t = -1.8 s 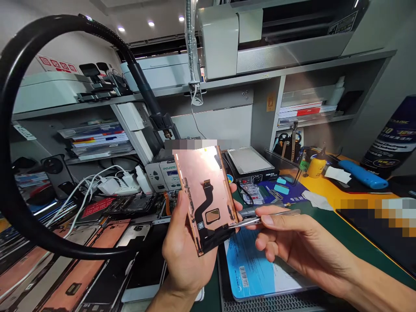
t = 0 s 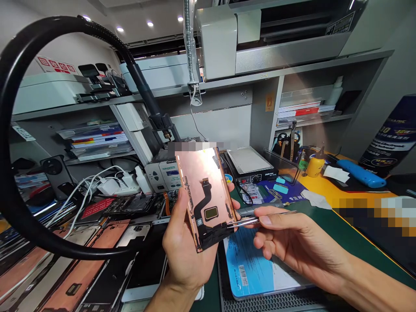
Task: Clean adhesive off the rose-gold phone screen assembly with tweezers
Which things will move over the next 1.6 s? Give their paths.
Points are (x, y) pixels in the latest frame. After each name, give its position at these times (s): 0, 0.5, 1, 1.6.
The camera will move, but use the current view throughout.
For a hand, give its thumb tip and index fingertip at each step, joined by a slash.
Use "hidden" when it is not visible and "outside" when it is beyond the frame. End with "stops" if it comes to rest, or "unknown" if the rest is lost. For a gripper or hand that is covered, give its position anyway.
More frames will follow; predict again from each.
silver metal tweezers: (261, 218) (261, 218) (260, 217) (268, 207)
left hand: (184, 187)/(217, 179) (185, 185)/(215, 176) (187, 186)/(218, 178) (194, 184)/(219, 178)
right hand: (259, 222)/(256, 213) (257, 222)/(253, 213) (257, 219)/(253, 212) (266, 193)/(268, 203)

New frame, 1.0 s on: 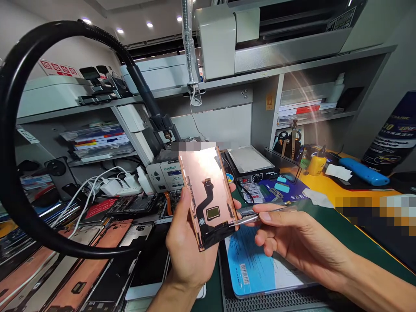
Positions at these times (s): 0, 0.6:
silver metal tweezers: (261, 216) (269, 205)
right hand: (258, 218)/(253, 211) (267, 192)/(268, 202)

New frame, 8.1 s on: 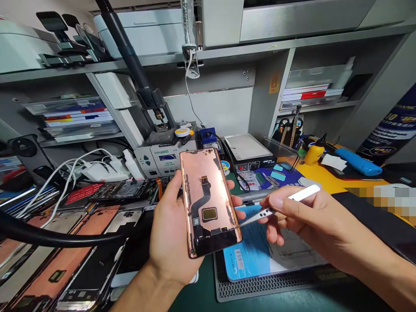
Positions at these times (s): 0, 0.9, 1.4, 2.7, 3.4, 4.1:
silver metal tweezers: (280, 205) (270, 208) (268, 207) (262, 206) (267, 205) (263, 207)
left hand: (187, 173)/(226, 177) (186, 174)/(222, 174) (186, 174)/(221, 174) (185, 173)/(221, 175) (184, 171)/(218, 169) (187, 172)/(220, 172)
right hand: (268, 199)/(263, 212) (260, 200)/(251, 212) (257, 201)/(248, 211) (254, 200)/(246, 206) (259, 199)/(249, 209) (254, 200)/(245, 210)

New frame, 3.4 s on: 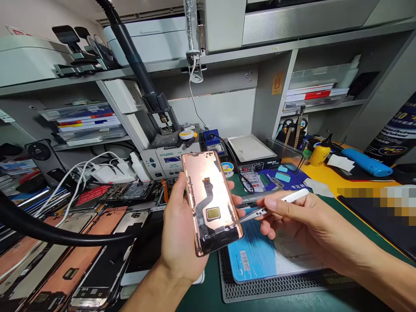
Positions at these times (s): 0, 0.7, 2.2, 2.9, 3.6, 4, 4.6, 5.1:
left hand: (190, 173)/(222, 171) (192, 174)/(224, 174) (190, 175)/(227, 179) (190, 173)/(228, 180) (189, 174)/(223, 173) stops

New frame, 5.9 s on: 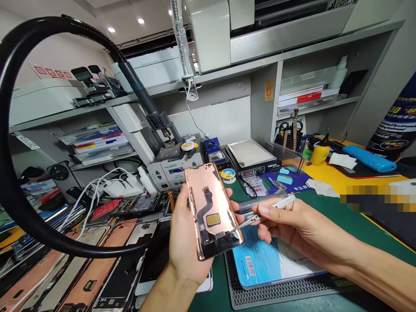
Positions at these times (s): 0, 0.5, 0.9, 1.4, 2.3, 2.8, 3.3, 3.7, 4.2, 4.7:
silver metal tweezers: (265, 211) (267, 216) (273, 218) (281, 226) (277, 221) (280, 226) (290, 239) (290, 239) (279, 232) (258, 232)
left hand: (193, 185)/(225, 185) (192, 184)/(228, 188) (188, 184)/(223, 181) (180, 183)/(222, 180) (180, 189)/(224, 183) (179, 189)/(224, 182) (175, 184)/(230, 187) (176, 185)/(230, 186) stops
right hand: (257, 206)/(251, 217) (261, 210)/(253, 218) (268, 221)/(258, 216) (273, 234)/(270, 230) (270, 224)/(264, 219) (270, 231)/(265, 229) (276, 249)/(274, 251) (276, 249)/(273, 251) (273, 235)/(265, 227) (257, 224)/(250, 221)

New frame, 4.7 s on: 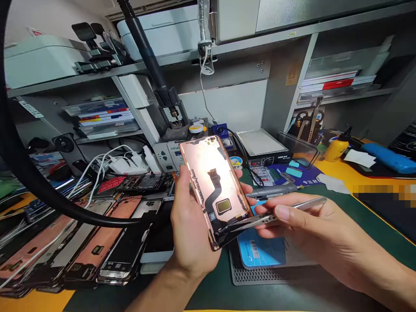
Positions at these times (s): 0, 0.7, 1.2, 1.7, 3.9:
rose-gold phone screen assembly: (215, 189) (223, 183) (214, 176) (249, 179) (211, 192)
silver metal tweezers: (273, 217) (329, 172) (306, 244) (324, 216) (368, 181)
left hand: (188, 165)/(234, 163) (202, 162)/(229, 164) (185, 161)/(216, 150) (223, 171)/(239, 150) (238, 185)/(239, 190)
right hand: (273, 209)/(265, 206) (310, 161)/(300, 164) (268, 191)/(272, 208) (290, 194)/(309, 210) (329, 168)/(315, 183)

